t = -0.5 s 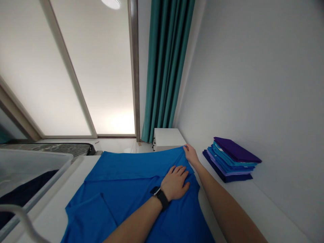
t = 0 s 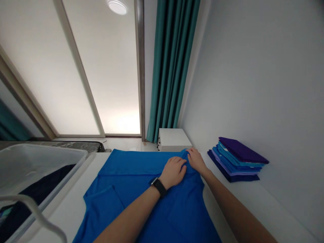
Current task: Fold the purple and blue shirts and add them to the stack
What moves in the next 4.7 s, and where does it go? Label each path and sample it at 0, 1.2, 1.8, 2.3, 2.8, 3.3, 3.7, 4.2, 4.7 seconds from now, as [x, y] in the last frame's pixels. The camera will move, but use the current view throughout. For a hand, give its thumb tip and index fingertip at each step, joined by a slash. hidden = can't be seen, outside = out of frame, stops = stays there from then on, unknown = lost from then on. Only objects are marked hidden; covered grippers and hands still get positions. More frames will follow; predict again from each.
blue T-shirt: [146, 191] [150, 198] [151, 201] [151, 202] [151, 203] [150, 204] [150, 204] [149, 205] [150, 201]
left hand: [184, 166]/[187, 161] [114, 156]/[114, 151] [100, 169]/[103, 165] [102, 169]/[104, 169] [98, 170]/[100, 170] [96, 171]/[98, 171] stops
right hand: [188, 154]/[185, 151] [185, 158]/[184, 153] [193, 165]/[192, 159] [193, 165]/[192, 159] [196, 165]/[192, 163] [197, 167]/[193, 165] [196, 169]/[193, 167] [161, 174]/[158, 166] [99, 189]/[94, 184]

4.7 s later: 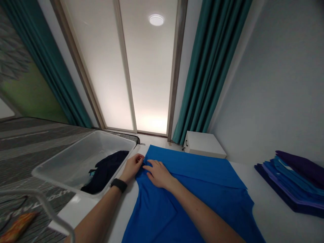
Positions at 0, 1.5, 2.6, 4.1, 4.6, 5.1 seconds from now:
left hand: [144, 158]/[145, 159] [151, 144]/[152, 144] [152, 145]/[151, 146] [161, 153]/[161, 147] [154, 148]/[153, 144] [152, 144]/[151, 146]
right hand: [148, 173]/[143, 167] [149, 173]/[144, 163] [167, 159]/[170, 151] [212, 162]/[215, 156] stops

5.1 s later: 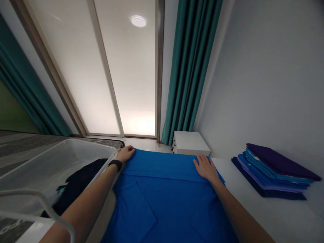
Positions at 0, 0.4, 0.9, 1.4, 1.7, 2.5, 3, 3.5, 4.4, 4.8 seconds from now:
blue T-shirt: [171, 197] [171, 199] [167, 197] [166, 195] [167, 195] [172, 200] [171, 212] [173, 233] [173, 234] outside
left hand: [135, 149]/[134, 151] [135, 157]/[137, 156] [137, 158]/[138, 158] [139, 158]/[138, 158] [138, 158]/[138, 158] [131, 151]/[131, 151] [125, 149]/[125, 150] [113, 169]/[115, 169] unknown
right hand: [195, 161]/[198, 155] [195, 161]/[198, 155] [196, 160]/[198, 154] [208, 157]/[207, 159] [207, 157]/[204, 154] [212, 154]/[212, 155] [222, 155]/[221, 155] [241, 178]/[236, 179] [242, 216]/[235, 204] [244, 220]/[235, 208]

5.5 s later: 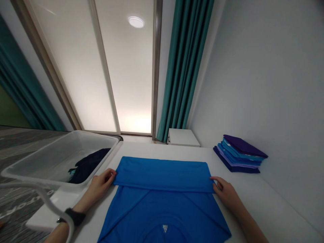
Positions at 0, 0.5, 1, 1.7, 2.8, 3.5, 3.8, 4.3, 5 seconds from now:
blue T-shirt: [165, 199] [163, 198] [163, 193] [162, 193] [165, 192] stops
left hand: [117, 175]/[116, 177] [116, 173]/[117, 177] [111, 172]/[117, 174] [123, 163]/[125, 159] [125, 159]/[125, 157] [123, 160]/[125, 158] [122, 157]/[125, 156] [123, 160]/[126, 158] [123, 157]/[125, 158]
right hand: [213, 184]/[210, 180] [163, 178]/[159, 177] [114, 183]/[117, 177] [137, 152]/[140, 156] [118, 187]/[118, 183] [119, 190]/[119, 189] [122, 189]/[121, 190] [118, 188]/[115, 184] [116, 192]/[116, 177]

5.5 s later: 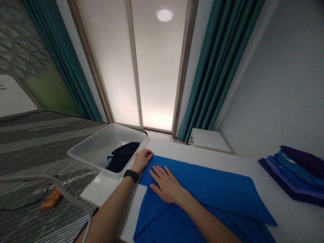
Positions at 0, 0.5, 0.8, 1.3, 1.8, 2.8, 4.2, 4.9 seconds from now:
left hand: [151, 154]/[152, 155] [167, 171]/[168, 159] [167, 170]/[167, 159] [167, 166]/[168, 156] [187, 175]/[187, 163] [215, 187]/[216, 173] [252, 162]/[254, 162] [271, 183]/[275, 185]
right hand: [150, 185]/[149, 171] [178, 173]/[181, 161] [180, 172]/[183, 161] [187, 171]/[188, 160] [206, 174]/[207, 164] [242, 182]/[231, 173] [262, 180]/[251, 171] [246, 169]/[245, 172]

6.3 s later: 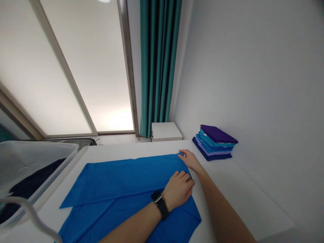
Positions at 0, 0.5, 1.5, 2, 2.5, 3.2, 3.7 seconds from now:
blue T-shirt: [133, 200] [132, 200] [132, 200] [131, 200] [131, 200] [134, 200] [139, 203]
left hand: [192, 187]/[192, 187] [193, 188]/[192, 187] [192, 186]/[193, 186] [190, 184]/[188, 185] [192, 185]/[191, 186] [185, 180]/[184, 177] [129, 177]/[131, 164]
right hand: [179, 155]/[178, 152] [182, 156]/[178, 154] [183, 152]/[181, 151] [181, 155]/[184, 159] [183, 154]/[184, 158] [186, 154]/[184, 155] [162, 169]/[164, 158]

